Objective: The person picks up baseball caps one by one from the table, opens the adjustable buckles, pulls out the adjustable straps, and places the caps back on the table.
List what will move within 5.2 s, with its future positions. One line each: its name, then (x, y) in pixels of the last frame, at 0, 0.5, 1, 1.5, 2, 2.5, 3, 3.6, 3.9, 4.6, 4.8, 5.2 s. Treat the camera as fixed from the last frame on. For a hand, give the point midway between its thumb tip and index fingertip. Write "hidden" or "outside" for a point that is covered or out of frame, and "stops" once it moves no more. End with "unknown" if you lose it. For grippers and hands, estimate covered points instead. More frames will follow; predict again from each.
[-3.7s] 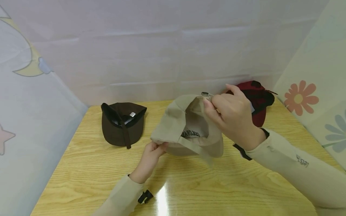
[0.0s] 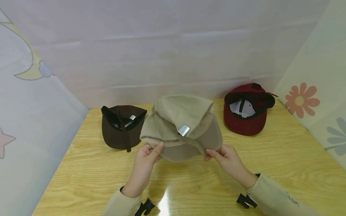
beige baseball cap: (182, 127) (185, 125) (190, 120) (194, 120) (194, 121) (195, 122) (194, 122) (192, 120) (197, 121) stops
right hand: (210, 154) (211, 153) (212, 148) (212, 143) (212, 142) (211, 141) (210, 141) (214, 134) (218, 135) (227, 136) (228, 136) (231, 135)

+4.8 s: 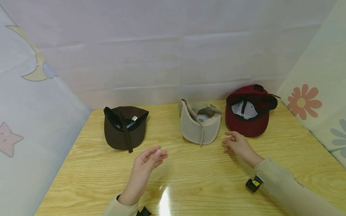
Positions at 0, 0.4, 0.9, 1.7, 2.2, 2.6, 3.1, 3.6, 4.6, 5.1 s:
left hand: (164, 149) (163, 150) (163, 150) (165, 151) (166, 152) (165, 152) stops
right hand: (230, 137) (233, 137) (241, 135) (252, 128) (262, 123) (267, 123) (271, 125) (269, 126) stops

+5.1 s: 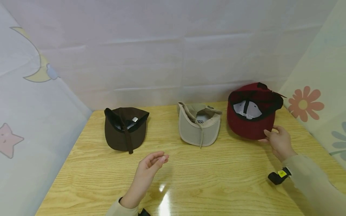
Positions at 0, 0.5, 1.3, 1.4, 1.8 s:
dark red baseball cap: (252, 111) (251, 108) (241, 105) (239, 106) (233, 107)
right hand: (269, 128) (270, 126) (264, 125) (262, 126) (258, 127)

